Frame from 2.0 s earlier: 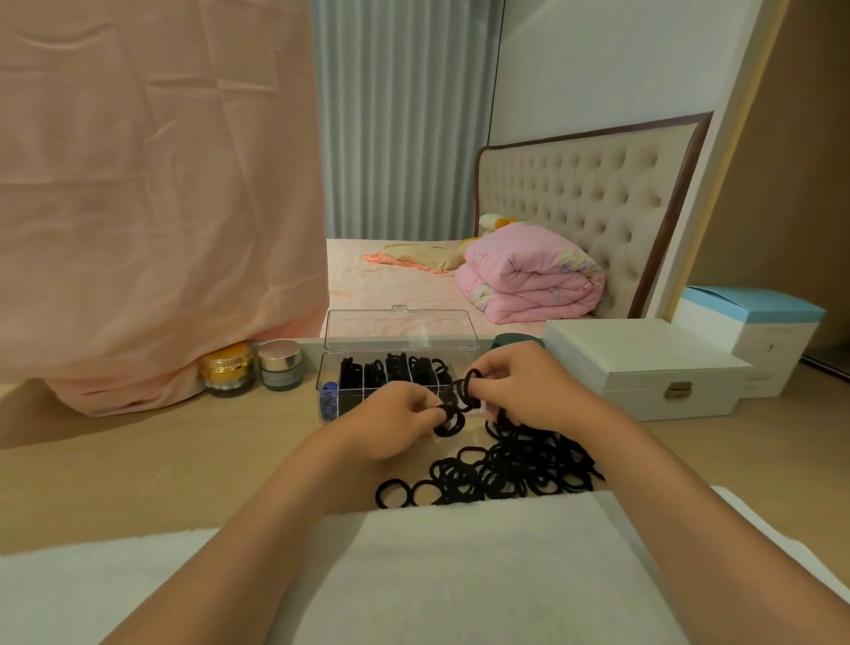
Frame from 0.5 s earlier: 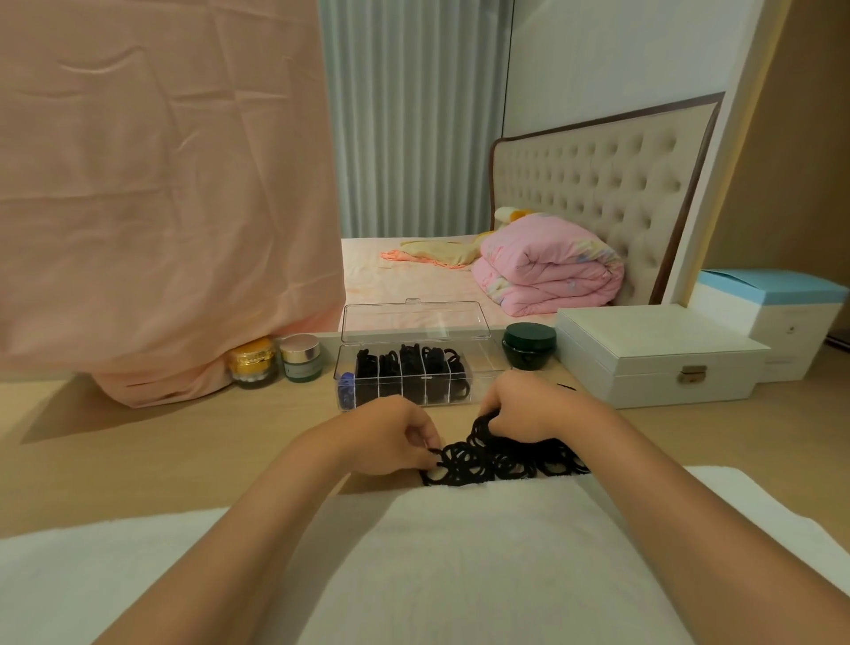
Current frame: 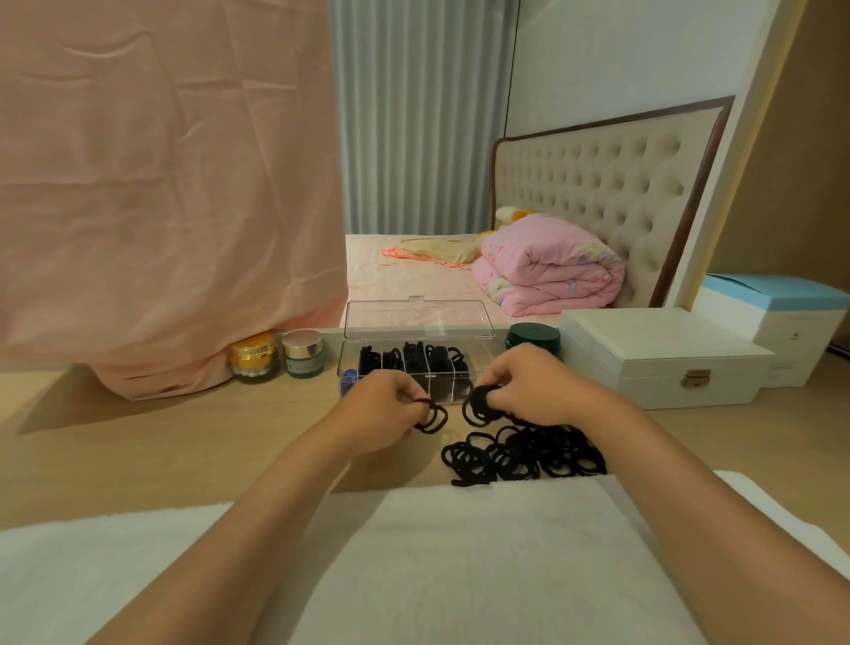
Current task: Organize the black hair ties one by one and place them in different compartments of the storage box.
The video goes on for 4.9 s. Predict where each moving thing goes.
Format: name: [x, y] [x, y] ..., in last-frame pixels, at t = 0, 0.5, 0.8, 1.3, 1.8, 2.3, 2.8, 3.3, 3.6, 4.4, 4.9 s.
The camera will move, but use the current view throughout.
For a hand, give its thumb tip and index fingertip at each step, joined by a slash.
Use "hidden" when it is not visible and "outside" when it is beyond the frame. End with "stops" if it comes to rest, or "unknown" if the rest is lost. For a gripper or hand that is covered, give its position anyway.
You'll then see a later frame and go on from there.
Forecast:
bunch of black hair ties: [481, 406] [454, 382] [467, 383] [473, 340] [469, 332] [451, 359] [453, 361] stops
pile of loose black hair ties: [523, 453] [523, 453] [523, 453] [523, 453] [523, 453] [523, 453] [523, 453] [523, 453] [523, 453] [487, 437] [538, 441]
left hand: [429, 405]/[432, 408] [453, 364]/[463, 373] [467, 381]/[477, 371] [473, 334]/[482, 322] [449, 334]/[449, 330] [443, 347]/[453, 330] [442, 347]/[450, 323] [447, 356]/[461, 337] [459, 341]/[466, 311] [473, 437]/[480, 390] [529, 461]/[540, 449]
right hand: [481, 399]/[470, 402] [462, 379]/[451, 379] [468, 383]/[465, 376] [480, 336]/[475, 330] [464, 327]/[471, 326] [464, 353]/[469, 354] [470, 356]/[460, 370] [468, 369]/[454, 375] [516, 342]/[487, 327] [489, 401]/[498, 382] [615, 449]/[592, 445]

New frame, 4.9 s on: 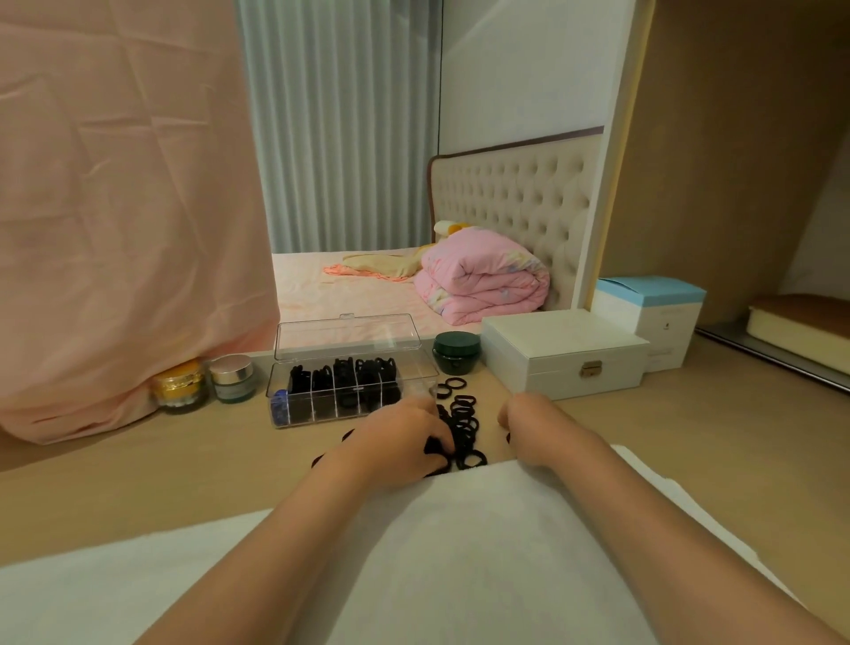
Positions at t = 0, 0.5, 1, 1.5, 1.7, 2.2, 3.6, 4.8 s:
bunch of black hair ties: hidden hidden [450, 456] [397, 438] [362, 447] [349, 463] [342, 386] [374, 377]
pile of loose black hair ties: [445, 436] [367, 448] stops
left hand: [447, 457]/[457, 445] [421, 444]/[431, 438] [398, 410]/[406, 410] [347, 436]/[354, 441] [324, 445]/[331, 449] [310, 454]/[324, 449] [341, 386]/[354, 373] [373, 376]/[383, 367]
right hand: [524, 438]/[508, 436] [476, 423]/[464, 422] [450, 458]/[442, 447] [399, 430]/[382, 437] [361, 444]/[365, 454] [353, 465]/[355, 462] [343, 379]/[350, 368] [384, 379]/[395, 375]

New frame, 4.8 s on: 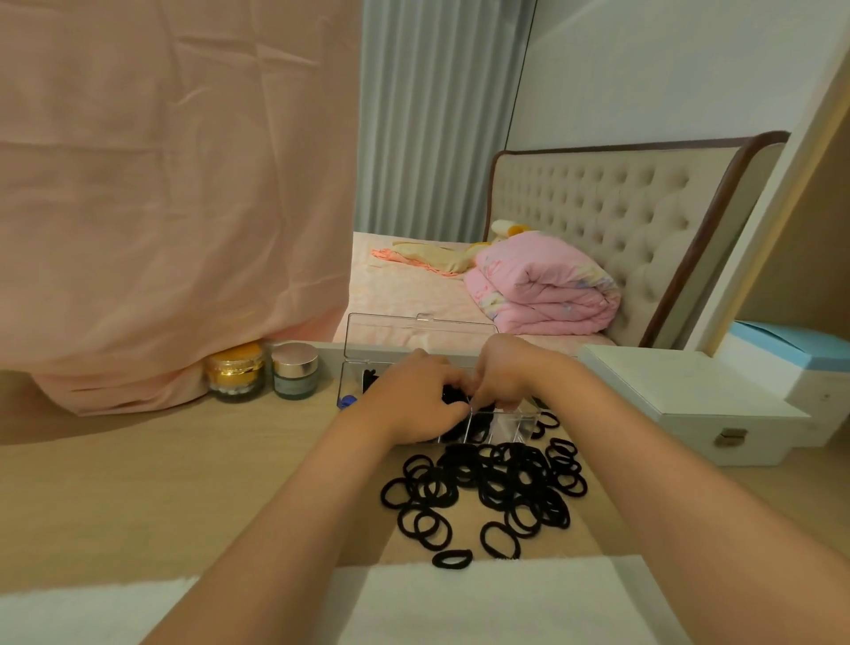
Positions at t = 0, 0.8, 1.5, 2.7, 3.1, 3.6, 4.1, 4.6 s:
bunch of black hair ties: hidden hidden [455, 471] [443, 439] [440, 442] [464, 445] [447, 454] [397, 450]
left hand: [467, 402]/[477, 392] [475, 410]/[483, 379] [431, 456]/[449, 448] [439, 437]/[455, 436] [440, 451]/[451, 442] [415, 445]/[424, 447] [457, 432]/[461, 440] [400, 443]/[412, 438]
right hand: [472, 405]/[485, 402] [509, 395]/[474, 401] [473, 443]/[448, 438] [449, 438]/[441, 453] [441, 440]/[455, 421] [469, 442]/[457, 431] [446, 444]/[449, 425] [462, 483]/[450, 480]

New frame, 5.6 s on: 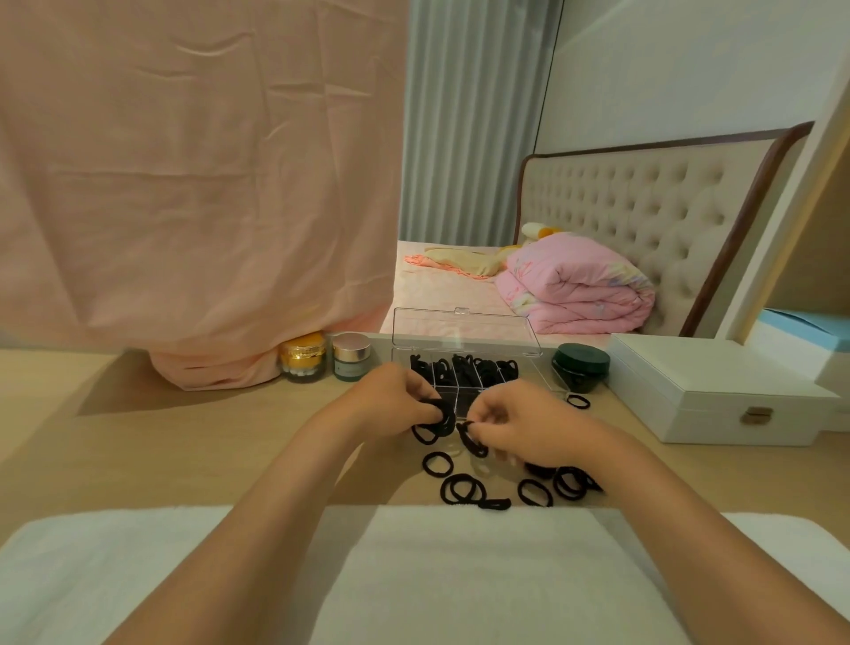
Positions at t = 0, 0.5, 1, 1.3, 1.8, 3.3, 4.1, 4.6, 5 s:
bunch of black hair ties: [434, 418] [470, 399] [485, 392] [525, 338] [530, 367] [512, 380] stops
pile of loose black hair ties: [511, 479] [511, 479] [511, 479] [511, 479] [511, 479] [614, 441] [622, 496] stops
left hand: [443, 413]/[449, 407] [470, 380]/[479, 399] [480, 391]/[495, 375] [523, 334]/[525, 324] [508, 360]/[511, 345] [571, 418]/[581, 411] [477, 431]/[491, 427] [442, 452]/[452, 449] [453, 439]/[458, 442]
right hand: [469, 428]/[469, 436] [480, 392]/[476, 398] [492, 384]/[489, 376] [531, 334]/[524, 335] [528, 360]/[538, 370] [582, 418]/[561, 399] [554, 431]/[517, 437] [515, 439]/[535, 439] [522, 421]/[514, 418]

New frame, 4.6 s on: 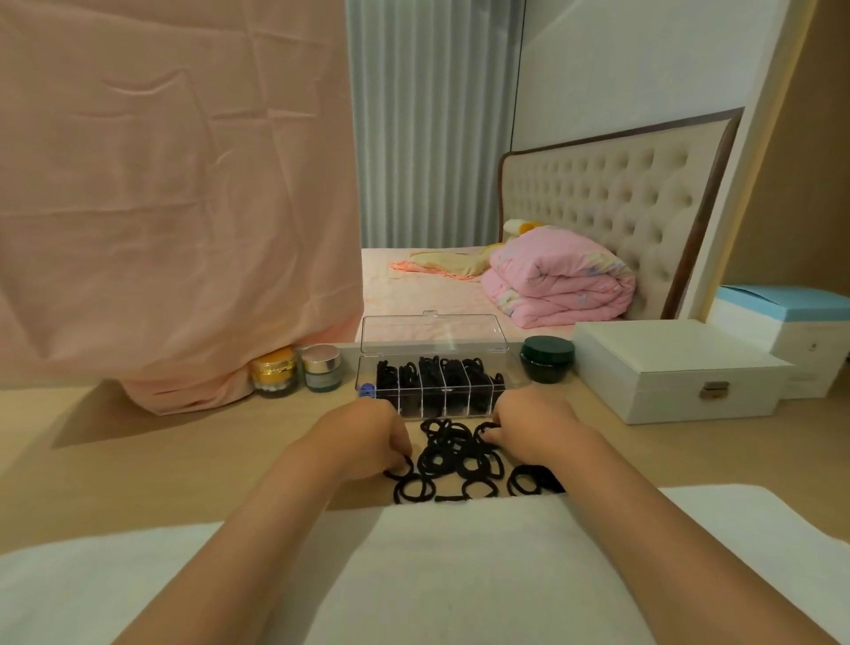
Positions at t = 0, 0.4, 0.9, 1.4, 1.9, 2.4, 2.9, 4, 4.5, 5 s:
bunch of black hair ties: [487, 434] [485, 423] [494, 439] [499, 440] [481, 447] [471, 458] [444, 424] [441, 423] [448, 423] [449, 413]
left hand: [406, 453]/[418, 449] [411, 439]/[416, 442] [410, 458]/[416, 463] [428, 443]/[441, 438] [413, 444]/[417, 440] [406, 448]/[424, 435] [422, 430]/[429, 426] [416, 434]/[420, 435] [448, 426]/[453, 419] [445, 414]/[461, 402]
right hand: [481, 434]/[501, 432] [484, 416]/[477, 414] [486, 437]/[471, 428] [498, 442]/[491, 438] [479, 443]/[467, 443] [481, 442]/[435, 451] [457, 414]/[442, 415] [448, 421]/[427, 421] [446, 421]/[445, 417] [455, 405]/[453, 391]

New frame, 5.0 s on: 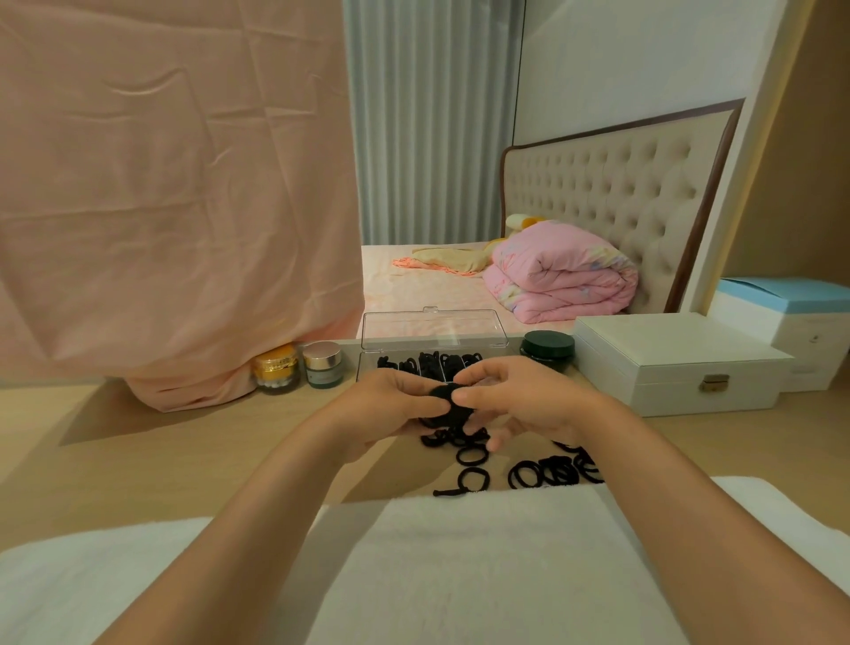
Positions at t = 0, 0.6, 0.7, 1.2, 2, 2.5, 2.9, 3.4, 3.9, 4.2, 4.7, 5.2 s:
bunch of black hair ties: [448, 407] [501, 322] [503, 333] [485, 365] [480, 368] [496, 373] stops
pile of loose black hair ties: [511, 465] [511, 465] [511, 465] [511, 465] [511, 465] [511, 465] [509, 460] [485, 459] stops
small bunch of black hair ties: hidden hidden hidden hidden hidden hidden hidden hidden [461, 454] [457, 456] [457, 425] [441, 451]
left hand: [444, 408]/[460, 396] [490, 314]/[497, 310] [483, 323]/[489, 319] [475, 359]/[479, 335] [491, 372]/[490, 345] [528, 413]/[527, 407] [507, 460]/[515, 445] [468, 485]/[469, 483] [464, 450]/[480, 447] [459, 452]/[474, 451] [463, 420]/[465, 426] [447, 439]/[460, 433]
right hand: [454, 399]/[452, 386] [500, 318]/[495, 322] [499, 330]/[501, 332] [487, 354]/[496, 350] [492, 371]/[483, 375] [550, 422]/[532, 405] [540, 455]/[505, 435] [565, 425]/[514, 405] [490, 415]/[484, 416] [500, 420]/[495, 423] [497, 429]/[491, 433] [502, 430]/[481, 423]

